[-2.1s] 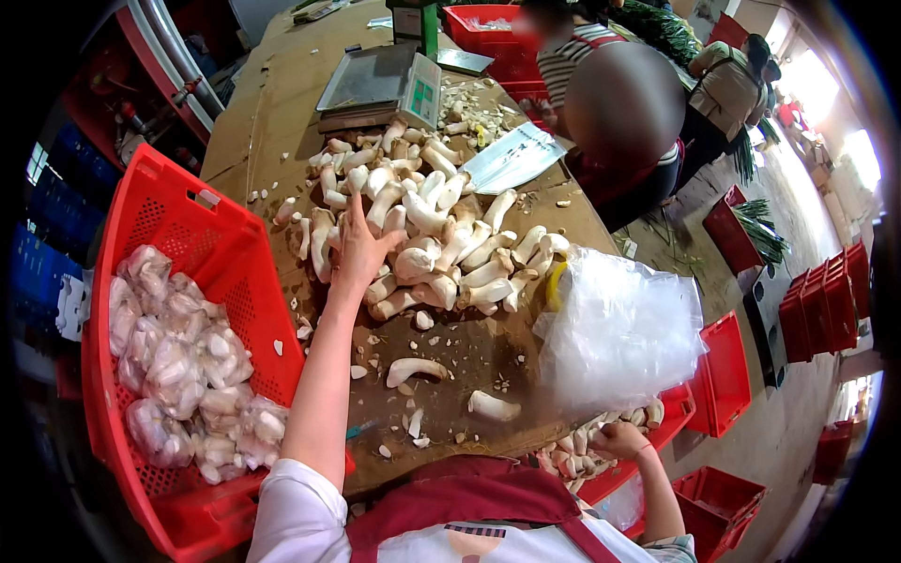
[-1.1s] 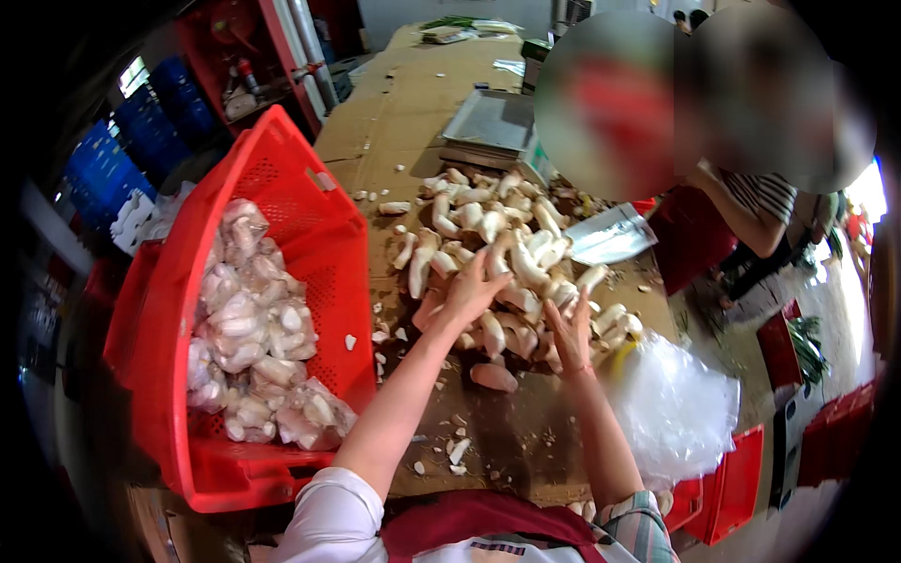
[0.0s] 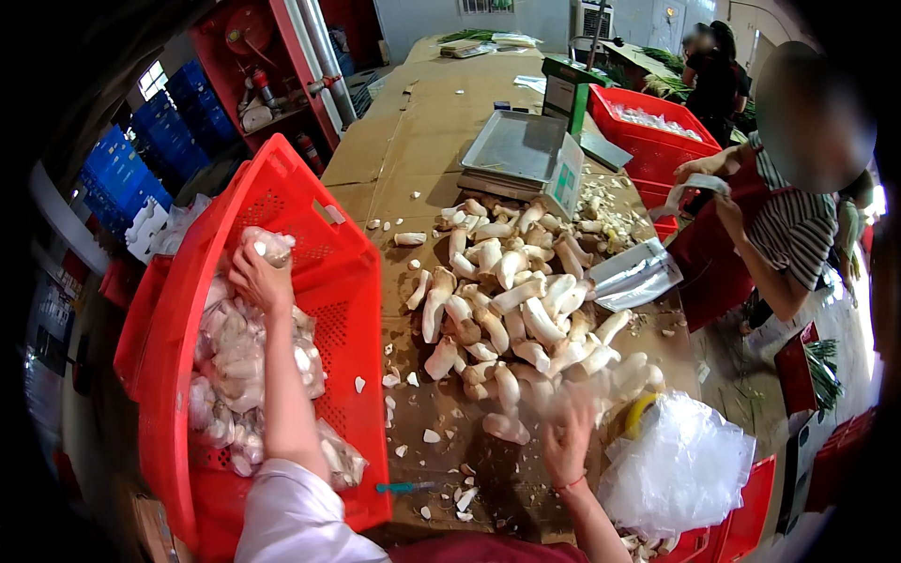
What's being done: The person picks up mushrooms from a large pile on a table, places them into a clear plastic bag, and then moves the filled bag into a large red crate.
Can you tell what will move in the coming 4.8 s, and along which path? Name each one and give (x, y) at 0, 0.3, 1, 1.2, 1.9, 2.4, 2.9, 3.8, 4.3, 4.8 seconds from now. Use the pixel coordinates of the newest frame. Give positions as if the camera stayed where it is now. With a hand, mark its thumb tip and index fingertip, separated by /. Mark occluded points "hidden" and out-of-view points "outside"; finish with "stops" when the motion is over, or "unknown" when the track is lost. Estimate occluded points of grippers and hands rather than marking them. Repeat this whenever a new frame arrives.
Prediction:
clear plastic mushroom bag: (265, 251) (417, 345) (523, 507) (512, 506) (503, 503) (507, 504) (511, 513) (507, 515) (509, 511) (500, 526)
small teal knife: (403, 487) (403, 487) (403, 487) (413, 487) (452, 485) (512, 519) (528, 521) (520, 534) hidden hidden
left hand: (282, 262)/(252, 238) (404, 335)/(370, 303) (513, 498)/(513, 442) (426, 465)/(425, 442) (454, 483)/(455, 479) (519, 514)/(518, 500) (540, 512)/(528, 509) (515, 532)/(502, 532) (518, 534)/(506, 535) (454, 491)/(442, 476)
right hand: (550, 421)/(555, 401) (519, 452)/(529, 427) (548, 499)/(557, 491) (529, 506)/(542, 494) (542, 482)/(539, 483) (543, 501)/(541, 487) (531, 514)/(541, 511) (542, 513)/(534, 507) (544, 510)/(535, 503) (564, 518)/(561, 516)

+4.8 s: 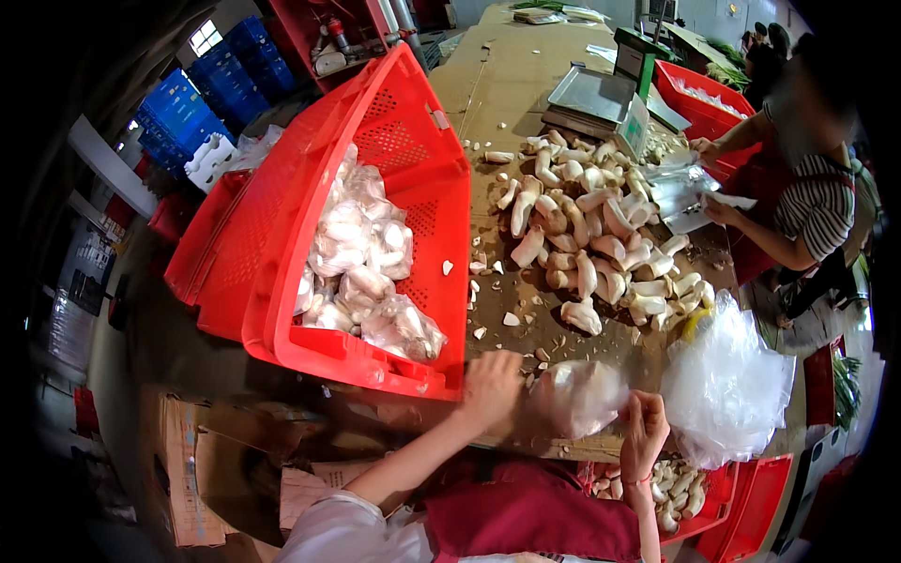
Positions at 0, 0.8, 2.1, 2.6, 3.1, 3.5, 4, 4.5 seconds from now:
clear plastic mushroom bag: (579, 397) (575, 395) (582, 365) (588, 361) (604, 357) (626, 327) (756, 346) (728, 385)
left hand: (526, 376)/(516, 359) (575, 398)/(592, 377) (545, 380)/(541, 360) (561, 350)/(558, 357) (577, 323)/(565, 334) (599, 247)/(593, 262) (547, 387)/(533, 355) (543, 401)/(564, 365)
right hand: (634, 399)/(630, 399) (599, 408)/(604, 397) (615, 396)/(629, 377) (625, 360)/(626, 370) (655, 350)/(647, 368) (662, 297)/(688, 275) (809, 368)/(817, 369) (710, 393)/(725, 378)

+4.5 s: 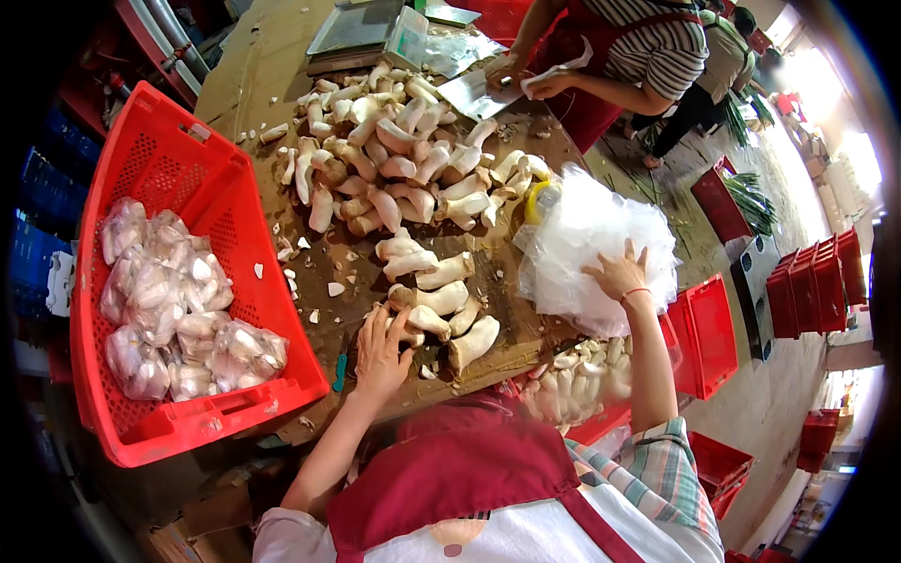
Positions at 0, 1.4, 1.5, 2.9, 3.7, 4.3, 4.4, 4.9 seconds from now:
large king oyster mushroom: (474, 342) (560, 309) (565, 314) (504, 369) hidden hidden hidden hidden
brown-capped king oyster mushroom: (427, 322) (391, 333) (391, 333) (570, 342) (509, 314) (503, 300) (462, 321) (423, 320)
thick king oyster mushroom: (439, 300) (439, 300) (439, 300) (439, 300) (439, 300) (439, 300) (439, 300) (413, 303)
handful of white mushrooms: (410, 263) (410, 263) (410, 263) (410, 263) (383, 298) (412, 261) (406, 256) (390, 245)
left hand: (407, 352)/(404, 311) (477, 363)/(473, 343) (452, 357)/(451, 338) (469, 359)/(473, 337) (373, 297)/(380, 290) (416, 276)/(411, 250) (405, 266)/(398, 245) (380, 240)/(387, 238)
right hand: (585, 266)/(597, 245) (590, 299)/(556, 280) (590, 307)/(562, 287) (566, 352)/(577, 334) (502, 334)/(509, 315) (494, 317)/(499, 293) (468, 329)/(466, 307) (438, 318)/(429, 297)

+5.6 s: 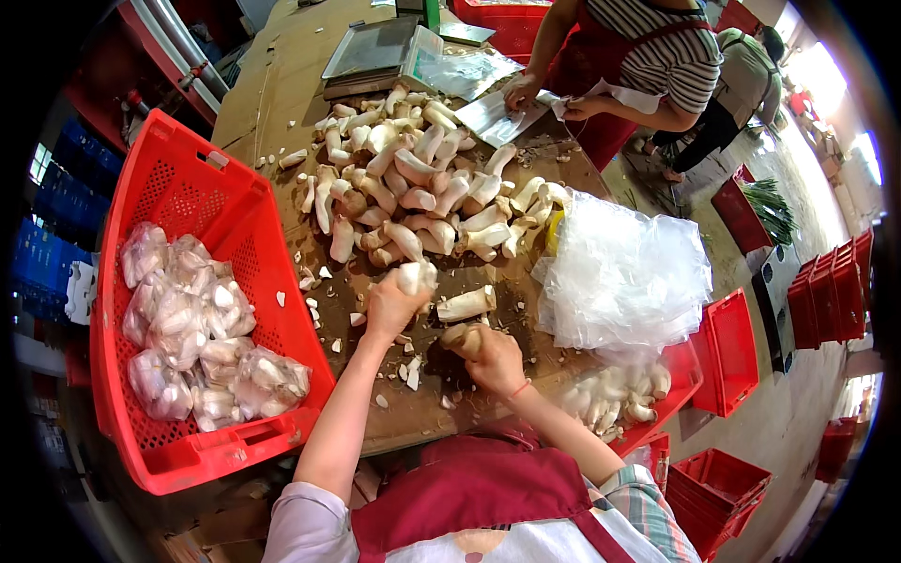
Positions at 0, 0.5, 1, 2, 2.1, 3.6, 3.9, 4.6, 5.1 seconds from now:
clear plastic mushroom bag: (144, 251) (144, 251) (144, 251) (154, 243) (147, 254) (478, 348) (474, 345) (457, 346) (457, 344)
small teal knife: (361, 400) (361, 400) (361, 400) (361, 400) (361, 400) hidden hidden (451, 362) hidden
brown-capped king oyster mushroom: (469, 342) (493, 320) hidden hidden hidden hidden hidden hidden hidden
thick king oyster mushroom: (456, 336) (466, 306) hidden hidden hidden hidden hidden hidden hidden
straight king oyster mushroom: (466, 304) (483, 288) (432, 149) hidden hidden hidden hidden hidden hidden
handful of white mushrooms: (414, 279) (431, 301) (387, 187) hidden hidden hidden hidden hidden hidden
left hand: (433, 294)/(419, 280) (444, 306)/(446, 290) (406, 195)/(378, 183) (156, 252)/(140, 238) (151, 258)/(138, 245) (369, 387)/(366, 385) (384, 368)/(375, 365) (454, 370)/(446, 365) (454, 371)/(448, 368)
right hand: (471, 351)/(474, 331) (482, 306)/(483, 284) (412, 198)/(443, 154) (434, 155)/(451, 123) (432, 153)/(448, 123) (498, 331)/(510, 332) (491, 322)/(496, 334) (483, 334)/(478, 343) (479, 336)/(475, 347)

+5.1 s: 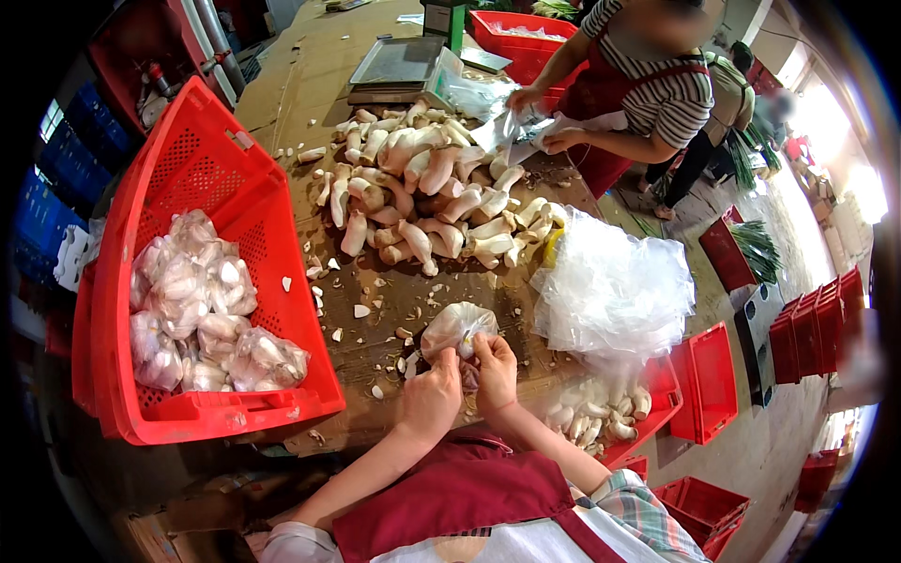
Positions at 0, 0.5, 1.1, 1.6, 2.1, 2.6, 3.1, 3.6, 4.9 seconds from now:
clear plastic mushroom bag: (459, 338) (459, 346) (465, 341) (438, 356) (439, 339) (449, 318) (446, 293) (568, 195) hidden
curved king oyster mushroom: hidden hidden hidden hidden hidden hidden hidden (404, 339) (357, 348)
left hand: (454, 363)/(449, 360) (406, 359)/(399, 356) (461, 350)/(459, 339) (397, 335)/(403, 332) (425, 395)/(403, 379) (408, 314)/(400, 321) (400, 242)/(391, 257) (359, 280)/(357, 275) (361, 352)/(365, 355)
right hand: (478, 334)/(473, 344) (481, 337)/(487, 346) (475, 361)/(492, 336) (474, 366)/(486, 365) (492, 374)/(496, 368) (496, 324)/(508, 310) (511, 266)/(514, 253) (659, 209)/(662, 201) (432, 311)/(453, 309)

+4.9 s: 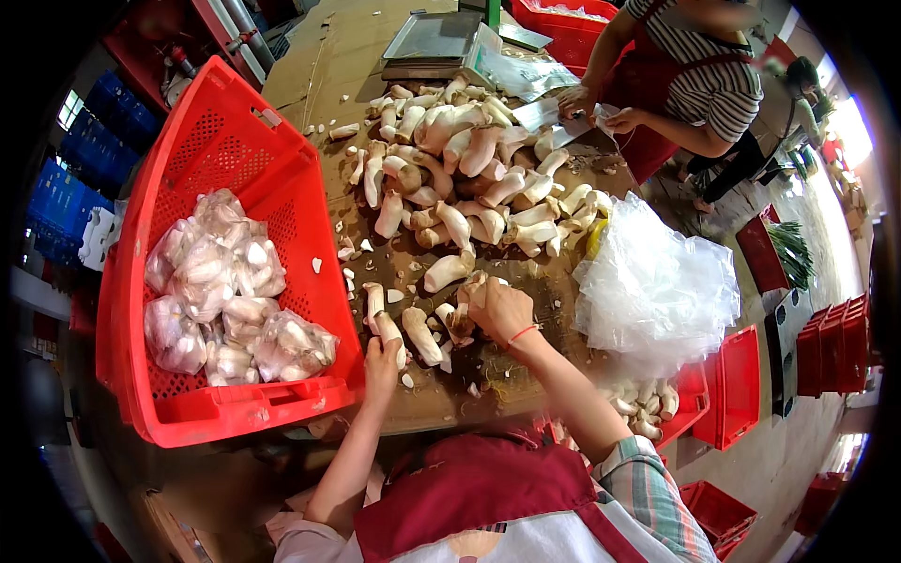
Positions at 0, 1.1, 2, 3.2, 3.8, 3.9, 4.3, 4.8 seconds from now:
slim king oyster mushroom: (374, 303) (374, 303) (401, 328) (437, 329) (434, 331) (434, 331) (463, 335) (403, 313)
long king oyster mushroom: (421, 336) (421, 336) (422, 332) (466, 328) (461, 329) (462, 328) (494, 335) (549, 328)
short king oyster mushroom: hidden (470, 312) (462, 295) (532, 308) (549, 315) (558, 330) hidden hidden
left hand: (394, 338)/(397, 341) (522, 369)/(516, 345) (421, 336)/(409, 326) (453, 330)/(466, 320) (449, 330)/(463, 322) (450, 330)/(461, 320) (482, 340)/(491, 325) (429, 323)/(417, 316)
right hand: (470, 300)/(491, 298) (657, 397)/(664, 388) (441, 311)/(465, 301) (527, 320)/(521, 308) (545, 322)/(530, 323) (555, 343)/(544, 341) (534, 356)/(529, 341) (549, 315)/(551, 312)

